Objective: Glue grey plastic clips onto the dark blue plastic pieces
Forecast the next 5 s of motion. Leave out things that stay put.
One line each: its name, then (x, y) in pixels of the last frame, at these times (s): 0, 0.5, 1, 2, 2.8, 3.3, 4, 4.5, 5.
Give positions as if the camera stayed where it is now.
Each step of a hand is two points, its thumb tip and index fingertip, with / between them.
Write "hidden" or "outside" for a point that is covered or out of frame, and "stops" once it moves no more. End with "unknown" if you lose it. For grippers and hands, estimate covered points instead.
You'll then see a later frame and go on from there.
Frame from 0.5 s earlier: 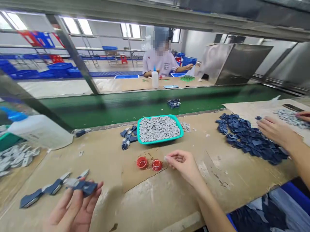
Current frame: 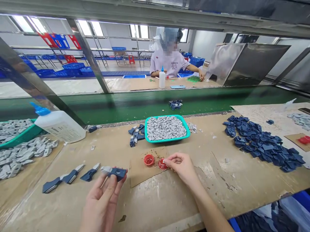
bunch of dark blue plastic pieces: (176, 104) (176, 104) (176, 104) (176, 104) (148, 104) (142, 113) (133, 125) (137, 131) (133, 135)
dark blue plastic piece: (117, 173) (161, 167) (168, 172) (93, 157) hidden hidden hidden hidden hidden
small grey plastic clip: (164, 160) (175, 165) (172, 175) hidden hidden hidden hidden hidden hidden
small grey plastic clip: hidden hidden hidden hidden hidden hidden (182, 141) (185, 144) (212, 150)
left hand: (116, 176)/(115, 170) (161, 170)/(157, 161) (170, 177)/(166, 166) (83, 170)/(93, 155) (154, 112)/(152, 102) (145, 117)/(147, 112) (137, 126)/(139, 125) (141, 125)/(132, 127) (144, 118)/(139, 117)
right hand: (163, 161)/(167, 163) (177, 163)/(178, 168) (171, 174)/(174, 172) (166, 131)/(166, 129) unknown

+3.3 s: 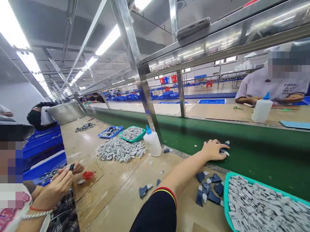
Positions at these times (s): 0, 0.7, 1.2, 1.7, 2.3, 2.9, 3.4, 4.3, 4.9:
bunch of dark blue plastic pieces: (224, 150) (211, 166) (213, 175) (204, 173) stops
dark blue plastic piece: hidden hidden hidden hidden hidden (200, 157) outside outside outside
left hand: (227, 155)/(230, 148) (216, 169)/(218, 167) (224, 172)/(209, 167) (227, 160)/(219, 154) (227, 167)/(223, 156) (199, 159)/(203, 154) outside/(184, 215) outside/(193, 228) outside

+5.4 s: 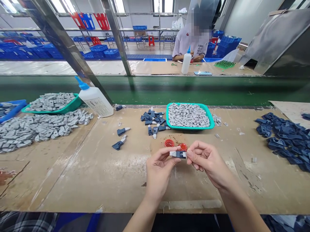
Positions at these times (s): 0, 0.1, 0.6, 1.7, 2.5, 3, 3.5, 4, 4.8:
dark blue plastic piece: (179, 155) (179, 155) (182, 156) (171, 158) (164, 148) (116, 151) (123, 139) (117, 136) (117, 136)
small grey plastic clip: (185, 155) (184, 155) (186, 157) (175, 155) (165, 154) hidden hidden hidden hidden
small grey plastic clip: hidden hidden hidden hidden hidden hidden hidden (193, 138) (185, 146)
left hand: (181, 157)/(177, 149) (181, 158)/(178, 150) (180, 158)/(181, 151) (166, 162)/(174, 159) (165, 156)/(161, 137) (121, 150)/(118, 146) (116, 149)/(126, 133) (157, 124)/(149, 128) (153, 139)/(153, 132)
right hand: (185, 151)/(188, 155) (184, 152)/(187, 155) (183, 154)/(182, 155) (174, 156)/(176, 156) (169, 151)/(170, 156) (185, 113)/(188, 115) (187, 115)/(187, 116) (194, 137)/(192, 138) (184, 145)/(186, 148)

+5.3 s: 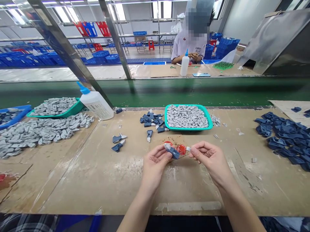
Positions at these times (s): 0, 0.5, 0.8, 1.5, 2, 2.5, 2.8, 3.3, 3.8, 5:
dark blue plastic piece: (173, 152) (177, 155) (179, 158) (129, 148) (123, 137) stops
dark blue plastic piece: (150, 134) (150, 134) (150, 134) (150, 134) (150, 134) (141, 129) (127, 131) (154, 147) (178, 152) (98, 144)
small grey plastic clip: (188, 149) (181, 157) (182, 161) (129, 152) hidden hidden hidden hidden hidden hidden
small grey plastic clip: hidden hidden hidden hidden hidden (188, 147) (184, 147) (183, 148) (186, 153) hidden
left hand: (173, 152)/(170, 144) (178, 156)/(174, 147) (180, 159)/(179, 151) (131, 150)/(132, 142) (122, 140)/(130, 129) (140, 129)/(145, 127) (124, 131)/(127, 127) (153, 148)/(151, 143) (177, 154)/(175, 146) (104, 148)/(105, 137)
right hand: (189, 148)/(191, 152) (181, 155)/(184, 159) (181, 157)/(183, 158) (185, 119)/(187, 119) (185, 114)/(188, 117) (188, 146)/(189, 147) (185, 147)/(186, 149) (184, 147)/(186, 150) (188, 151)/(190, 156) (181, 151)/(180, 150)

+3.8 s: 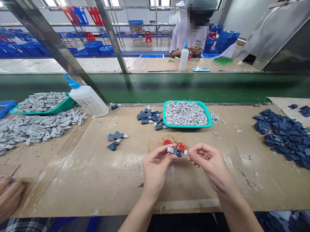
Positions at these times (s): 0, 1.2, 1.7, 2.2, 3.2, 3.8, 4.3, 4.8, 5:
white glue bottle with blue nozzle: (89, 100) (89, 100) (83, 103) (122, 107) (155, 125) (141, 111) (83, 101) (90, 103) (90, 103)
dark blue plastic piece: (177, 152) (91, 144) (93, 141) hidden hidden hidden hidden hidden hidden
left hand: (177, 154)/(174, 146) (98, 147)/(99, 135) (90, 103)/(48, 94) (122, 127)/(117, 102) (149, 128)/(166, 122) (138, 125)/(144, 103) (96, 104)/(85, 93) unknown
right hand: (187, 152)/(190, 155) (181, 151)/(179, 149) unknown

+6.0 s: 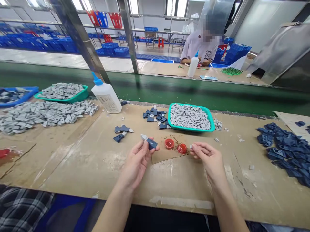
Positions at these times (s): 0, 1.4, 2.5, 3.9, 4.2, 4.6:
dark blue plastic piece: (151, 143) (181, 148) (110, 125) (77, 141) stops
dark blue plastic piece: hidden hidden hidden (154, 133) (160, 143) (180, 155)
small grey plastic clip: (191, 148) (181, 153) hidden hidden hidden hidden
small grey plastic clip: hidden hidden hidden (187, 148) (188, 146) (187, 155)
left hand: (148, 141)/(152, 138) (176, 156)/(175, 149) (110, 131)/(113, 123) (156, 131)/(152, 126) (163, 144)/(159, 138) (182, 157)/(176, 149)
right hand: (193, 145)/(193, 145) (179, 150)/(183, 154) (201, 113)/(202, 115) (187, 146)/(188, 149) (189, 146)/(190, 148) (189, 156)/(190, 159)

